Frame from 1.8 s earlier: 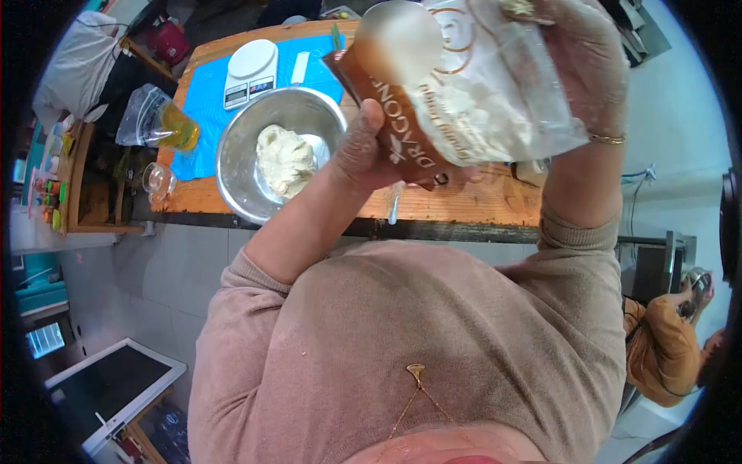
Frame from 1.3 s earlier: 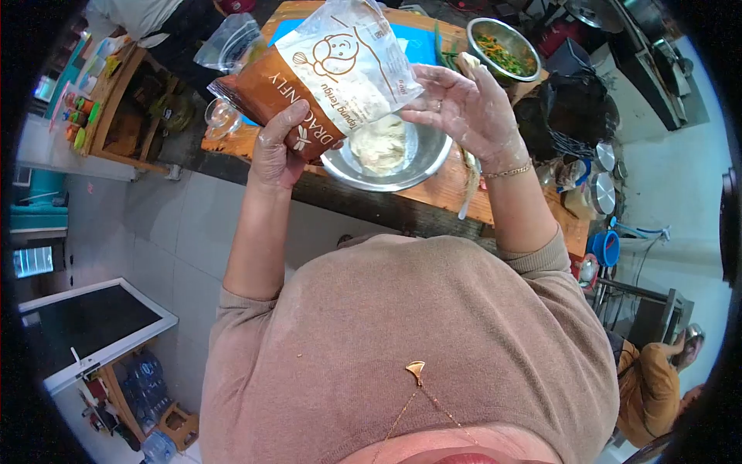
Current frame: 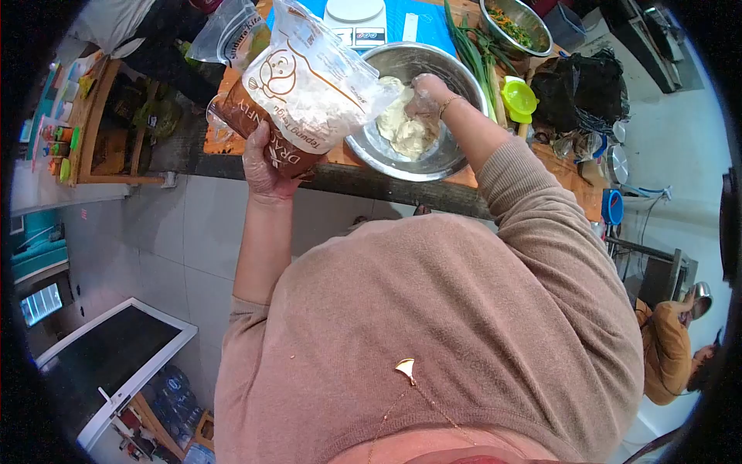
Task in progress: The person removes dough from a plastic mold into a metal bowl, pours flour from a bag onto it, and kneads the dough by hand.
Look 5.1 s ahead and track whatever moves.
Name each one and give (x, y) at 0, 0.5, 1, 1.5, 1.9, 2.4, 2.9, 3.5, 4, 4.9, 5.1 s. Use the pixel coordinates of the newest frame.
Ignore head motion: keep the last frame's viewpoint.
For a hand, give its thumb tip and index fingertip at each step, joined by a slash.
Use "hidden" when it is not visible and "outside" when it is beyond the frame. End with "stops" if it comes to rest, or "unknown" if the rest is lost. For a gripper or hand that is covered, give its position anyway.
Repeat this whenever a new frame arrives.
brown and white flour bag: (299, 93) (300, 91) (301, 87) (320, 79) (326, 86) (329, 76) (348, 72) (340, 77) (340, 80) (329, 82) (337, 85)
lump of white dough: (406, 119) (410, 121) (402, 123) (410, 126) (421, 139) stops
left hand: (259, 126)/(285, 94) (256, 128)/(279, 96) (252, 122)/(278, 92) (270, 115)/(300, 85) (272, 116)/(296, 87) (292, 111)/(306, 82) (347, 104)/(333, 71) (336, 110)/(323, 78) (339, 110)/(325, 80) (327, 113)/(316, 84) (334, 112)/(323, 83)
right hand: (409, 115)/(418, 98) (413, 111)/(417, 99) (415, 114)/(413, 112) (412, 129)/(410, 96) (421, 99)/(420, 88) (429, 71)/(421, 82) (423, 77)/(390, 78) (410, 78)/(379, 80) (408, 80)/(379, 81) (400, 90)/(375, 91) (400, 89)/(378, 90)

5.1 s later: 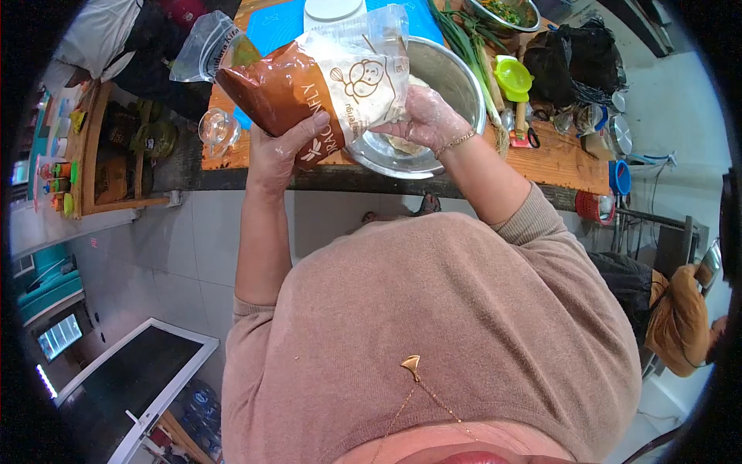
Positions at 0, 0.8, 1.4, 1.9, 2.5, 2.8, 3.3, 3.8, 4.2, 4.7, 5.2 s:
brown and white flour bag: (322, 88) (283, 91) (286, 91) (356, 68) (399, 55) (416, 52) (474, 57) (632, 71) (635, 75) (585, 54) (586, 78)
black plastic bag: (574, 67) (574, 67) (574, 67) (574, 67) (574, 67) (574, 67) (574, 67) (563, 65) (555, 63) (559, 69) (566, 62)
left hand: (321, 117)/(306, 88) (228, 118)/(279, 86) (220, 118)/(283, 79) (298, 92)/(352, 68) (338, 93)/(425, 62) (361, 92)/(430, 52) (415, 88)/(444, 64) (547, 81)/(545, 89) (587, 81)/(572, 60) (591, 84)/(578, 60) (590, 86)/(587, 51)
right hand: (388, 82)/(366, 86) (403, 97)/(405, 97) (396, 116)/(390, 104) (452, 58)/(417, 50) (512, 40)/(464, 43) (542, 37)/(496, 36) (510, 52)/(505, 43) (653, 51)/(649, 49) (648, 53)/(647, 55) (594, 45)/(596, 51) (591, 60)/(601, 73)

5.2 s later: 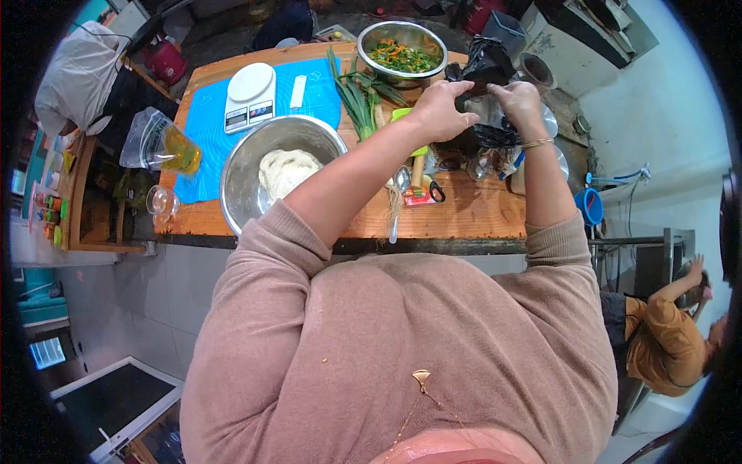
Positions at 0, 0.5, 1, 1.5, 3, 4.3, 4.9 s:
large metal mixing bowl: (282, 176) (288, 185) (297, 181) (297, 183) (297, 186) (300, 172) (297, 175)
lump of white dough: (286, 173) (286, 173) (287, 186) (275, 186) (285, 183) (272, 195) (287, 185)
left hand: (472, 119)/(467, 79) (256, 128)/(248, 119) (230, 170)/(227, 168) stops
right hand: (486, 88)/(505, 98) (383, 82)/(372, 93) (262, 180)/(287, 157) (291, 221)/(269, 172) (299, 182)/(301, 177) (255, 188)/(256, 174) (285, 178)/(288, 170)

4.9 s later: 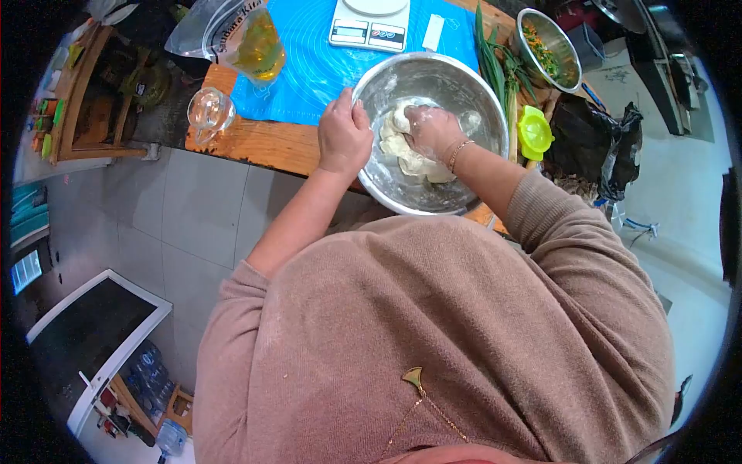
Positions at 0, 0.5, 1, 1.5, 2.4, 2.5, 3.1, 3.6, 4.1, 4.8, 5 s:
large metal mixing bowl: (428, 135) (428, 141) (429, 139) (426, 141) (426, 138) (427, 140) (426, 134) (429, 139) (429, 141) (433, 152) (433, 150)
lump of white dough: (412, 142) (422, 138) (405, 140) (432, 146) (437, 160) (437, 157) (402, 129) (401, 128) (404, 130) (432, 179) (411, 168)
left hand: (360, 105)/(352, 91) (358, 99)/(351, 89) (364, 93)/(360, 82) (363, 90)/(360, 90) (363, 88)/(361, 89) (364, 88)/(364, 87) (365, 87)/(360, 82) (361, 92)/(357, 84) (363, 91)/(358, 89) (369, 102)/(364, 98) (369, 102)/(363, 92)
right hand: (409, 131)/(411, 122) (430, 112)/(427, 121) (383, 104)/(390, 103) (429, 132)/(440, 128) (457, 177)/(448, 161) (464, 170)/(458, 155) (408, 125)/(414, 115) (398, 120)/(409, 119) (400, 96)/(402, 82) (454, 197)/(455, 190) (430, 177)/(431, 171)

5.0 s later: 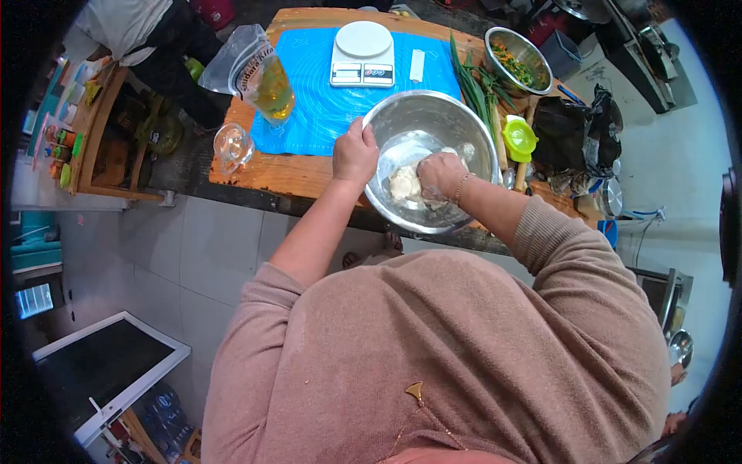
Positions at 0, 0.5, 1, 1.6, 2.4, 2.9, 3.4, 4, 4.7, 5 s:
lump of white dough: (413, 182) (404, 157) (404, 152) (430, 155) (436, 176) (419, 170) (400, 157) (398, 156) (407, 157) (407, 156)
right hand: (430, 187)/(430, 183) (403, 152)/(414, 143) (404, 142)/(411, 138) (427, 126)/(435, 132) (455, 193)/(445, 172) (433, 157)/(428, 156) (407, 150)/(400, 138) (402, 151)/(402, 141) (388, 132)/(408, 132) (389, 135)/(409, 132)

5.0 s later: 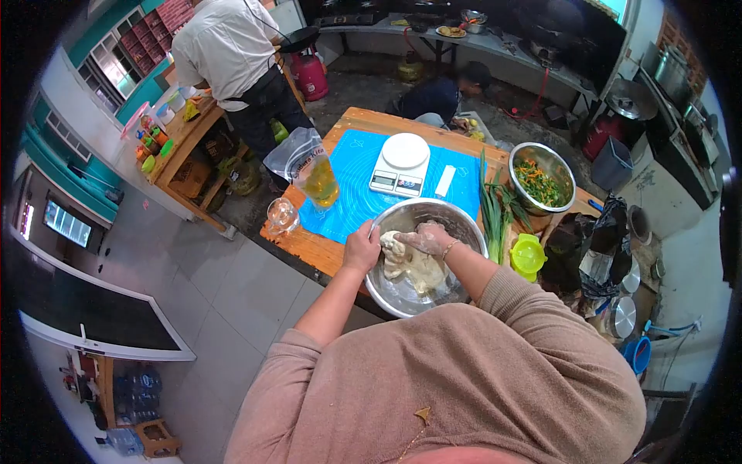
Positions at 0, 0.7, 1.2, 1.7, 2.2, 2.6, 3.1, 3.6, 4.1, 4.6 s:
large metal mixing bowl: (425, 259) (424, 256) (423, 257) (423, 257) (423, 257) (423, 257) (423, 257) (422, 256) (417, 259) (386, 249)
lump of white dough: (412, 261) (409, 261) (407, 262) (407, 260) (407, 260) (407, 261) (407, 260) (407, 261) (404, 262) (373, 246)
left hand: (378, 229)/(374, 225) (374, 225)/(373, 225) (331, 212)/(324, 206) outside/(123, 450) unknown
right hand: (396, 240)/(421, 240) (388, 237)/(410, 240) (390, 236)/(414, 242) (390, 235)/(417, 241) (391, 236)/(418, 238) (391, 235)/(417, 239) (392, 234)/(414, 235) (390, 235)/(414, 244) (390, 228)/(414, 243) (366, 213)/(390, 228)

